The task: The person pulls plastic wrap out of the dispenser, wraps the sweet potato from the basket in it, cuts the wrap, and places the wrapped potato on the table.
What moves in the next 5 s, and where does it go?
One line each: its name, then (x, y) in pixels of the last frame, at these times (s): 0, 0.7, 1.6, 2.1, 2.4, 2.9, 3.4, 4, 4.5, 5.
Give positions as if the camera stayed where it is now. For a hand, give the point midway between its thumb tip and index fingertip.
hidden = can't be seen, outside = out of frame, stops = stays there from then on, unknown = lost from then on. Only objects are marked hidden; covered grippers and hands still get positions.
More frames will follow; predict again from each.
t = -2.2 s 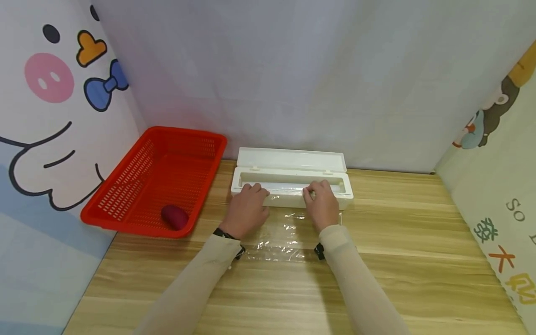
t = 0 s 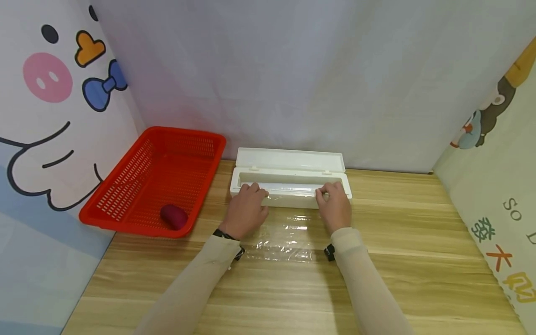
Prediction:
right hand: (311, 191) (313, 191) (319, 191) (323, 192) (324, 192) (326, 193) (328, 193) (331, 193) (337, 195) (337, 193)

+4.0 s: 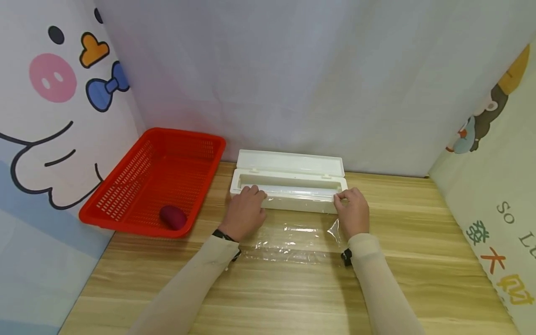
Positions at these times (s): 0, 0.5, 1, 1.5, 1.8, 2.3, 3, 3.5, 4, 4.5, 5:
purple sweet potato: (173, 218) (173, 218) (173, 218) (173, 218) (173, 218) (173, 218) (173, 218) (175, 218) (178, 217) (181, 221) (190, 190)
left hand: (260, 201) (260, 201) (261, 200) (259, 198) (257, 197) (226, 189) (181, 199) (174, 207) (178, 210) (183, 211) (193, 181)
right hand: (329, 195) (335, 197) (335, 195) (342, 193) (345, 197) (344, 203) (346, 208) (347, 208) stops

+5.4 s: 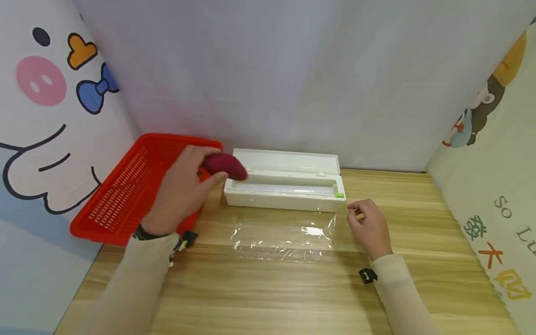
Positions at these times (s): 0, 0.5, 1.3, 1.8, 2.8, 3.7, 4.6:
purple sweet potato: (225, 167) (282, 230) (285, 226) (284, 232) (283, 221) stops
clear plastic wrap sheet: (283, 236) (283, 236) (289, 240) (292, 238) (291, 230) (288, 222) (289, 219)
left hand: (224, 169) (273, 223) (272, 220) (268, 218) (251, 243) (247, 214) (247, 210)
right hand: (341, 208) (307, 246) (299, 251) (302, 247) (309, 237) (314, 227) (314, 211)

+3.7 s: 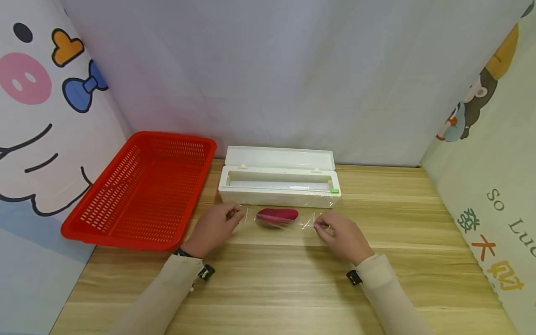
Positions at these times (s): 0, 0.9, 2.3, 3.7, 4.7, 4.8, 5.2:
clear plastic wrap sheet: (283, 220) (284, 217) (302, 213) stops
left hand: (242, 212) (243, 208) (279, 209) stops
right hand: (309, 224) (309, 208) (330, 182) (326, 186) (328, 195) stops

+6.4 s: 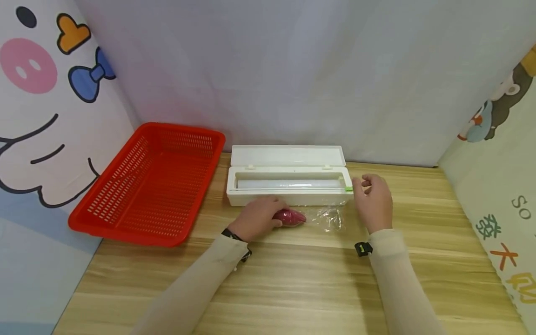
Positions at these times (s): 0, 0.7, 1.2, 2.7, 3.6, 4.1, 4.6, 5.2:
purple sweet potato: (288, 218) (291, 220) (289, 220) (297, 212) (290, 219) (287, 216) (292, 215) (294, 215)
clear plastic wrap sheet: (309, 219) (297, 218) (294, 220) (300, 214) (294, 220) (293, 219) (299, 219) (299, 215)
left hand: (282, 213) (283, 213) (283, 214) (288, 204) (279, 205) (281, 210) stops
right hand: (345, 178) (301, 220) (294, 217) (303, 207) (296, 217) (296, 219) (301, 219) (293, 216)

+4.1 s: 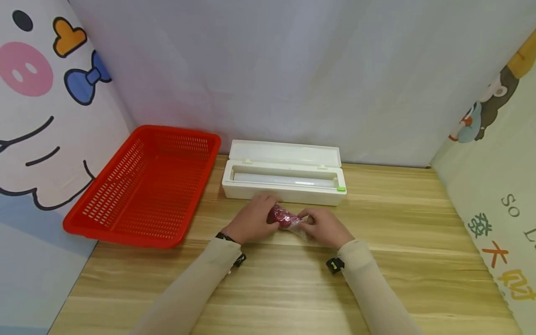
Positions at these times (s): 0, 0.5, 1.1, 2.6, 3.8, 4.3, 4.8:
right hand: (292, 220) (296, 220) (289, 216) (293, 215) (298, 206) (304, 200) (295, 217)

